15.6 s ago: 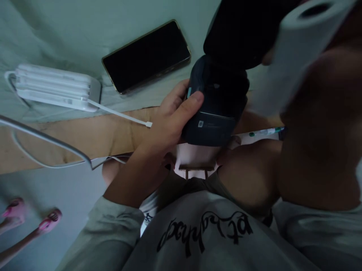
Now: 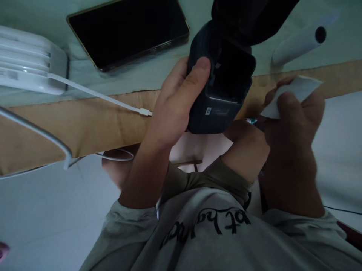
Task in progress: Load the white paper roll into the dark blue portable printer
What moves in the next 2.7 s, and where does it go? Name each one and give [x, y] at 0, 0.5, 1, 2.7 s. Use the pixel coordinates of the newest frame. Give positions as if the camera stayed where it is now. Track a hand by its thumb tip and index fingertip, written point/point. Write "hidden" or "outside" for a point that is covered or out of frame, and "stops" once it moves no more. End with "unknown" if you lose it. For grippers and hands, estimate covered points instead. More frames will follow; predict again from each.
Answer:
thick white paper roll: [291, 96] [275, 52] [271, 46] [271, 46]
thin white paper roll with black core: [299, 45] [297, 49] [296, 51] [248, 62]
left hand: [203, 56]/[212, 79] [206, 52]/[214, 79] [208, 52]/[216, 79] [222, 63]/[217, 71]
right hand: [292, 91]/[278, 86] [263, 58]/[291, 14] [289, 72]/[329, 21] [241, 80]/[249, 34]

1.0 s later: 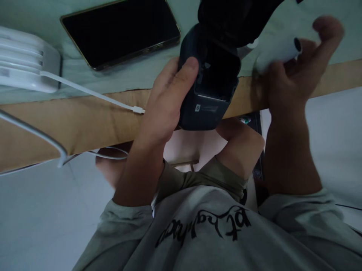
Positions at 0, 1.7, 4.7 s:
thin white paper roll with black core: [279, 54] [231, 62] [217, 111]
left hand: [194, 53]/[203, 78] [206, 63]/[204, 71] [194, 59]/[203, 71]
right hand: [274, 73]/[306, 28] [227, 80]/[231, 38] [233, 108]/[248, 46]

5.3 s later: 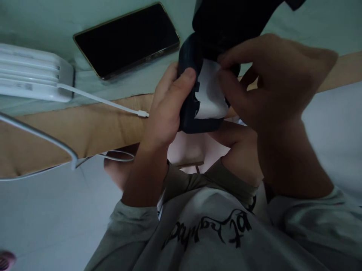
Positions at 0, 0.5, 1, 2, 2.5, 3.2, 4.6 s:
dark blue portable printer: [203, 84] [206, 87] [207, 86] [205, 84] [207, 85] [203, 87] [211, 85]
thick white paper roll: [249, 38] [249, 38] [249, 38] [246, 71] [240, 71] hidden [213, 110]
thin white paper roll with black core: [210, 90] [264, 59] [297, 40] [287, 43] stops
left hand: [194, 65]/[199, 79] [194, 66]/[196, 89] [193, 65]/[198, 87] [191, 64]/[198, 86] [192, 66]/[202, 81] [204, 76]/[203, 70] [216, 87]/[203, 56]

